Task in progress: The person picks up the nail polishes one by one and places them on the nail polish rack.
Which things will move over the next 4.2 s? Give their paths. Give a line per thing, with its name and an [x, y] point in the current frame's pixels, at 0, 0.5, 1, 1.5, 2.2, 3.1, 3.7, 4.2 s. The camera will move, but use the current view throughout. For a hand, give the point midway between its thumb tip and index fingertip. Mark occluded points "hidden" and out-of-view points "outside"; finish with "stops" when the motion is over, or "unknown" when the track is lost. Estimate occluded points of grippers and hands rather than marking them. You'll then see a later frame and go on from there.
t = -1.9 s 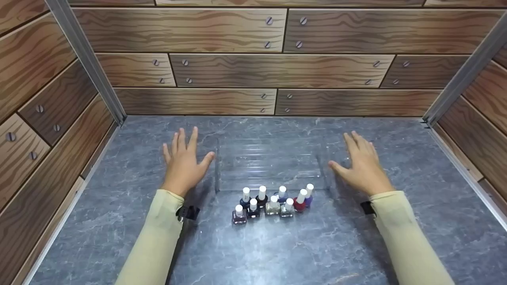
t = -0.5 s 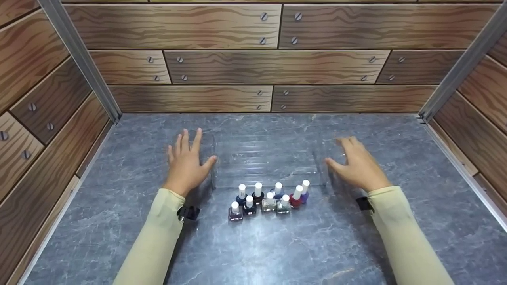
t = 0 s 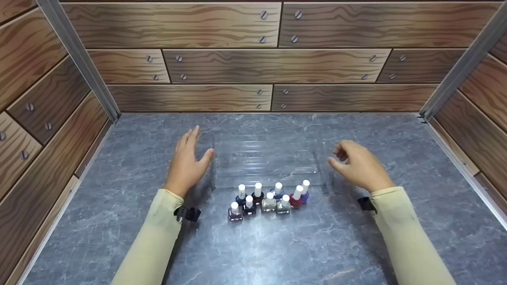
left hand: [215, 142] [221, 148] [223, 154] stops
right hand: [336, 161] [325, 180] [310, 194] [306, 194] [309, 195] stops

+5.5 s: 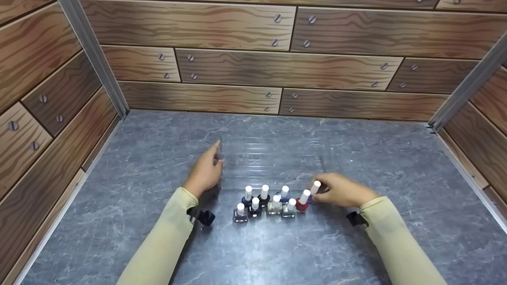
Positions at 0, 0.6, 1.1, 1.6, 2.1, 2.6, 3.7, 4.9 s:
purple nail polish bottle with white cap: [314, 192] [314, 191] [314, 191] [313, 191] [314, 192] [314, 192] [322, 164] [330, 140]
right hand: [317, 198] [317, 198] [317, 198] [316, 198] [317, 199] [318, 199] [324, 171] [334, 146]

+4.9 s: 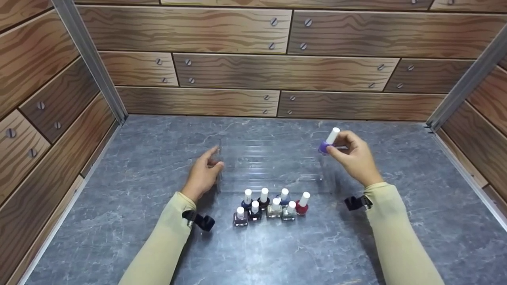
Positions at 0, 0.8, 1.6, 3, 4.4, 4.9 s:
purple nail polish bottle with white cap: [329, 142] [325, 142] [323, 143] [318, 143] stops
right hand: [333, 147] [331, 148] [329, 149] [324, 150] [332, 160] [324, 179]

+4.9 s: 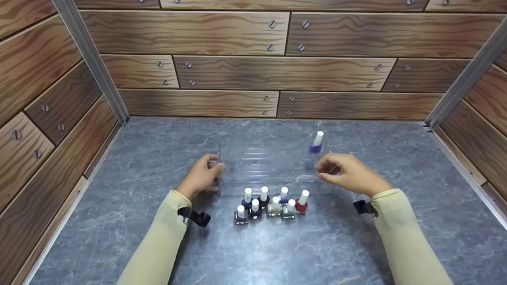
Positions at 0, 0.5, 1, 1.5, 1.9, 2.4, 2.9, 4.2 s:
right hand: [323, 177] [322, 183] [321, 185] [319, 191] [316, 196] [316, 197] [313, 202] [306, 208]

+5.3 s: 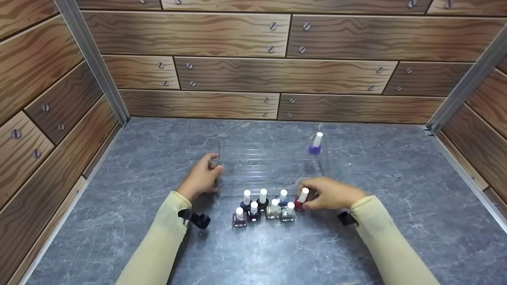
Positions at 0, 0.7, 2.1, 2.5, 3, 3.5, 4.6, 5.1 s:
red nail polish bottle with white cap: [301, 199] [300, 200] [308, 170] [309, 165] [313, 159] stops
right hand: [309, 206] [306, 206] [311, 178] [312, 172] [317, 166] stops

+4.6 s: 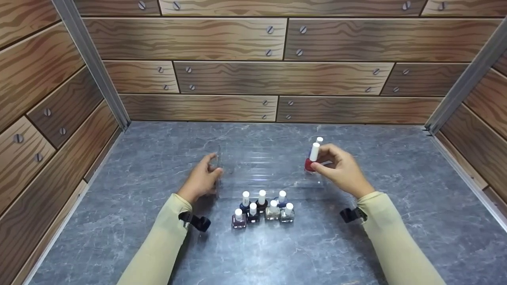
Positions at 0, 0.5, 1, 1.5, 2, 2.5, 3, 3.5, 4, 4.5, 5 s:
red nail polish bottle with white cap: [312, 158] [313, 158] [313, 159] [313, 158] [311, 159] [311, 159] [305, 159] [293, 145] [278, 141] [274, 147] [273, 147]
right hand: [318, 164] [318, 164] [318, 165] [318, 165] [317, 165] [315, 165] [311, 166] [300, 151] [286, 147] [280, 152] [281, 152]

